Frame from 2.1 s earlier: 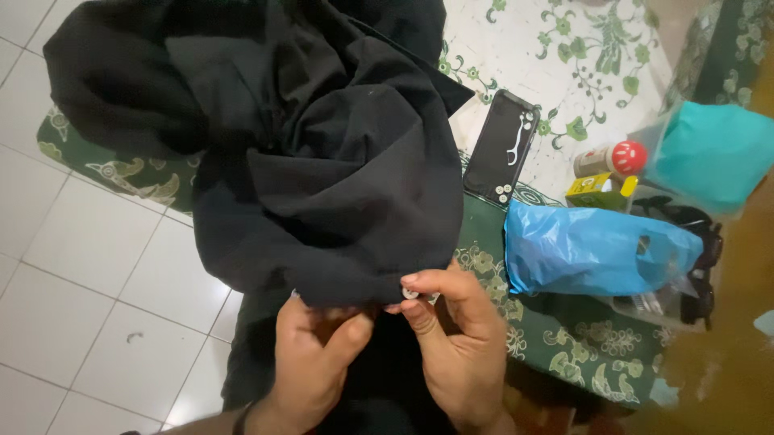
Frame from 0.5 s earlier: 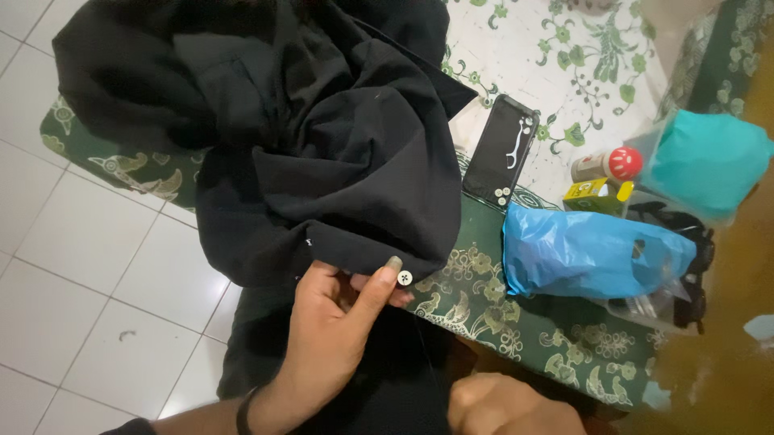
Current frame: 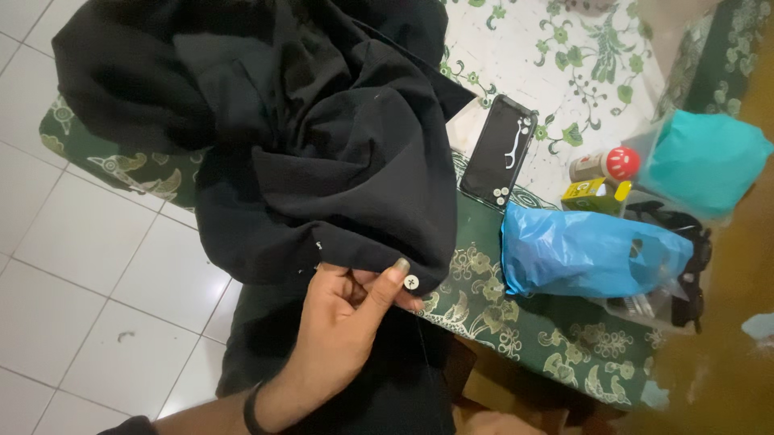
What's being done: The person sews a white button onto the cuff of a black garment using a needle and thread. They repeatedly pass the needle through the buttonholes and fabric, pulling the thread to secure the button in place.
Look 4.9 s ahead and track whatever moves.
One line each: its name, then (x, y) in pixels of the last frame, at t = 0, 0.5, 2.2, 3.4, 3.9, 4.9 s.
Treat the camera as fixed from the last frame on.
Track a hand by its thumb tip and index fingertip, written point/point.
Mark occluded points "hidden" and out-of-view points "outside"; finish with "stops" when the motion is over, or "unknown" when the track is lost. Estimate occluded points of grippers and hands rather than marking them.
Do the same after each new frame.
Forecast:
white button: (411, 282) (406, 263) (399, 275) (412, 256) (416, 265) (420, 271)
left hand: (403, 271)/(408, 281) (374, 261)/(400, 275) (389, 273)/(383, 236) (388, 259)/(400, 263) (406, 283)/(401, 276) (413, 292)/(412, 276)

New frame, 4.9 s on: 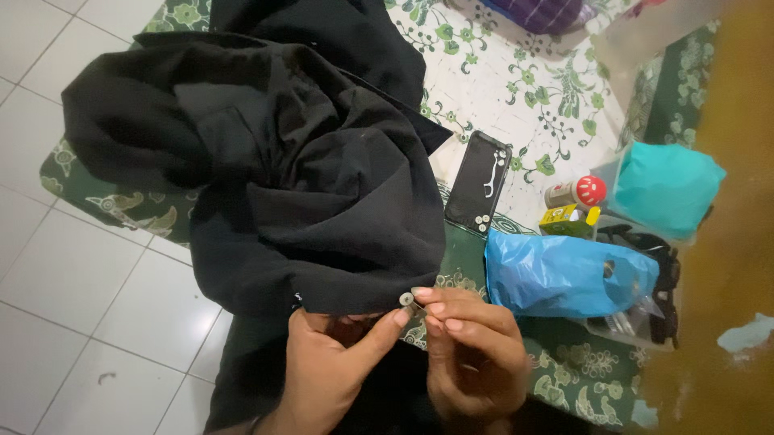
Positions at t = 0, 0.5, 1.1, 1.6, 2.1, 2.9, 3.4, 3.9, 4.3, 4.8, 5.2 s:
left hand: (402, 319)/(399, 304) (399, 318)/(399, 303) (400, 318)/(400, 302) (401, 318)/(402, 302) (402, 314)/(402, 304) (394, 317)/(399, 318) (393, 313)/(398, 310) (391, 311)/(398, 304) (389, 310)/(396, 309) (384, 310)/(386, 300) (382, 308)/(386, 306)
right hand: (428, 313)/(459, 318) (417, 307)/(443, 316) (411, 307)/(439, 314) (411, 304)/(437, 310) (414, 297)/(428, 301) (420, 296)/(425, 303) (421, 293)/(425, 289) (423, 302)/(429, 296) (423, 297)/(390, 298) (435, 302)/(428, 323) (435, 312)/(417, 287)

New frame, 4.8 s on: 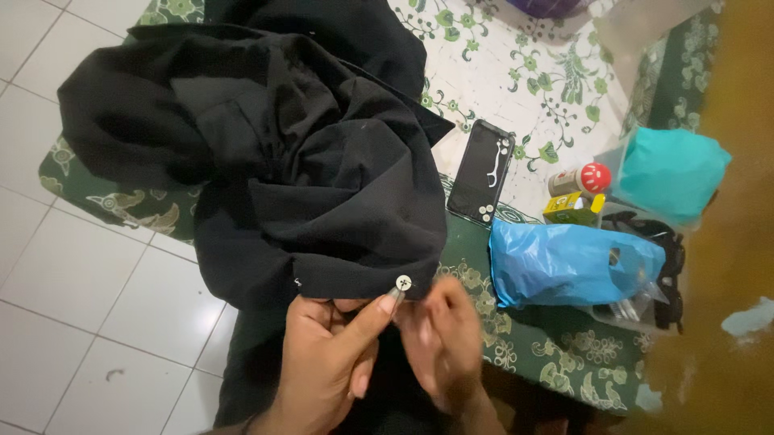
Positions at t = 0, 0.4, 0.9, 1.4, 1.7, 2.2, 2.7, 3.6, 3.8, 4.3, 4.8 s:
white button: (403, 283) (401, 282) (403, 288) (400, 283) (398, 284) (414, 279) (403, 276) (401, 288) (404, 290) (410, 306) (406, 291)
left hand: (386, 302)/(388, 291) (385, 300)/(389, 298) (384, 304)/(389, 294) (381, 305)/(391, 304) (381, 305)/(390, 306) (382, 305)/(384, 309) (364, 289)/(377, 311) (390, 281)/(383, 291) (394, 285)/(386, 294) (399, 294)/(396, 281) (390, 287)/(386, 250)
right hand: (438, 292)/(432, 313) (438, 303)/(420, 277) (420, 280)/(388, 256) (400, 295)/(402, 262) (382, 301)/(383, 264) (409, 280)/(406, 262) (397, 276)/(397, 262) (400, 287)/(395, 272) (400, 285)/(396, 265) (396, 281)/(405, 241) (451, 258)/(425, 239)

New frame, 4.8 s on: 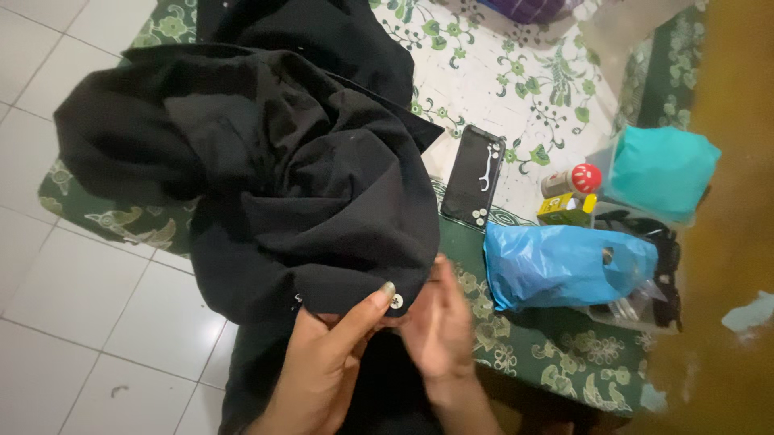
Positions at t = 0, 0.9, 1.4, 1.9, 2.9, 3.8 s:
white button: (395, 301) (387, 293) (387, 295) (382, 279) (388, 266) (393, 250)
left hand: (379, 297)/(376, 260) (365, 291)/(373, 274) (366, 291)/(367, 288) (360, 295)/(376, 296) (383, 301)/(380, 254) (392, 301)/(380, 243)
right hand: (444, 267)/(418, 249) (386, 302)/(386, 274) (384, 287)/(383, 278) (412, 303)/(416, 300) (423, 324)/(415, 321) (379, 368)/(360, 339)

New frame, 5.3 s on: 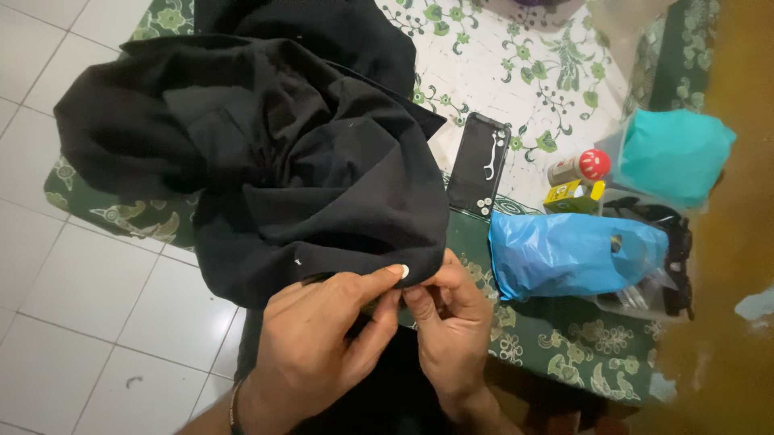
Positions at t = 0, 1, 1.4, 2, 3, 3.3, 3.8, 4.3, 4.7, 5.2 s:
white button: (403, 271) (392, 282) (391, 283) hidden (391, 287) (389, 289) (389, 297) stops
left hand: (395, 297)/(393, 268) (379, 303)/(385, 283) (380, 298)/(378, 288) (372, 297)/(377, 267) (373, 307)/(378, 292) (369, 305)/(380, 294) (372, 310)/(380, 306) (370, 305)/(375, 305) (370, 320)/(382, 309) (376, 315)/(374, 311)
right hand: (407, 287)/(406, 278) (395, 294)/(399, 284) (395, 293)/(396, 282) (405, 304)/(403, 299) (403, 309)/(400, 304) (401, 309)/(399, 304) (401, 313)/(402, 308) (407, 315)/(408, 313) (396, 314)/(398, 308) (392, 314)/(391, 293)

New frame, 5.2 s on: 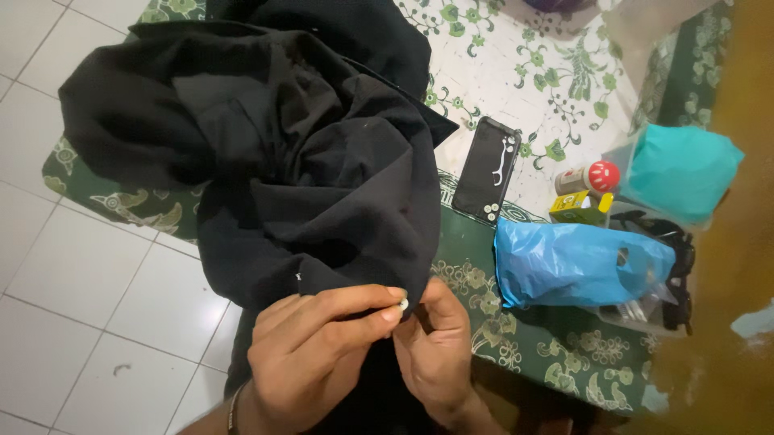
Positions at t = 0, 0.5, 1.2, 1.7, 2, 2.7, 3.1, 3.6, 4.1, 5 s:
white button: (403, 303) (393, 305) (395, 311) (389, 312) (387, 313) (405, 312) (404, 315) (398, 309) (398, 311) (408, 304)
left hand: (388, 316)/(388, 312) (384, 324)/(373, 310) (388, 335)/(389, 319) (389, 334)/(385, 322) (384, 334)/(387, 323) (392, 334)/(389, 316) (384, 378)/(401, 326) (382, 361)/(391, 322) (371, 338)/(387, 323) (380, 314)/(379, 306)
right hand: (398, 314)/(398, 293) (404, 326)/(401, 319) (401, 326)/(397, 316) (407, 323)/(406, 319) (395, 326)/(391, 315) (413, 321)/(408, 314) (408, 317)/(411, 320) (414, 331)/(408, 327) (421, 326)/(402, 312) (492, 316)/(476, 312)

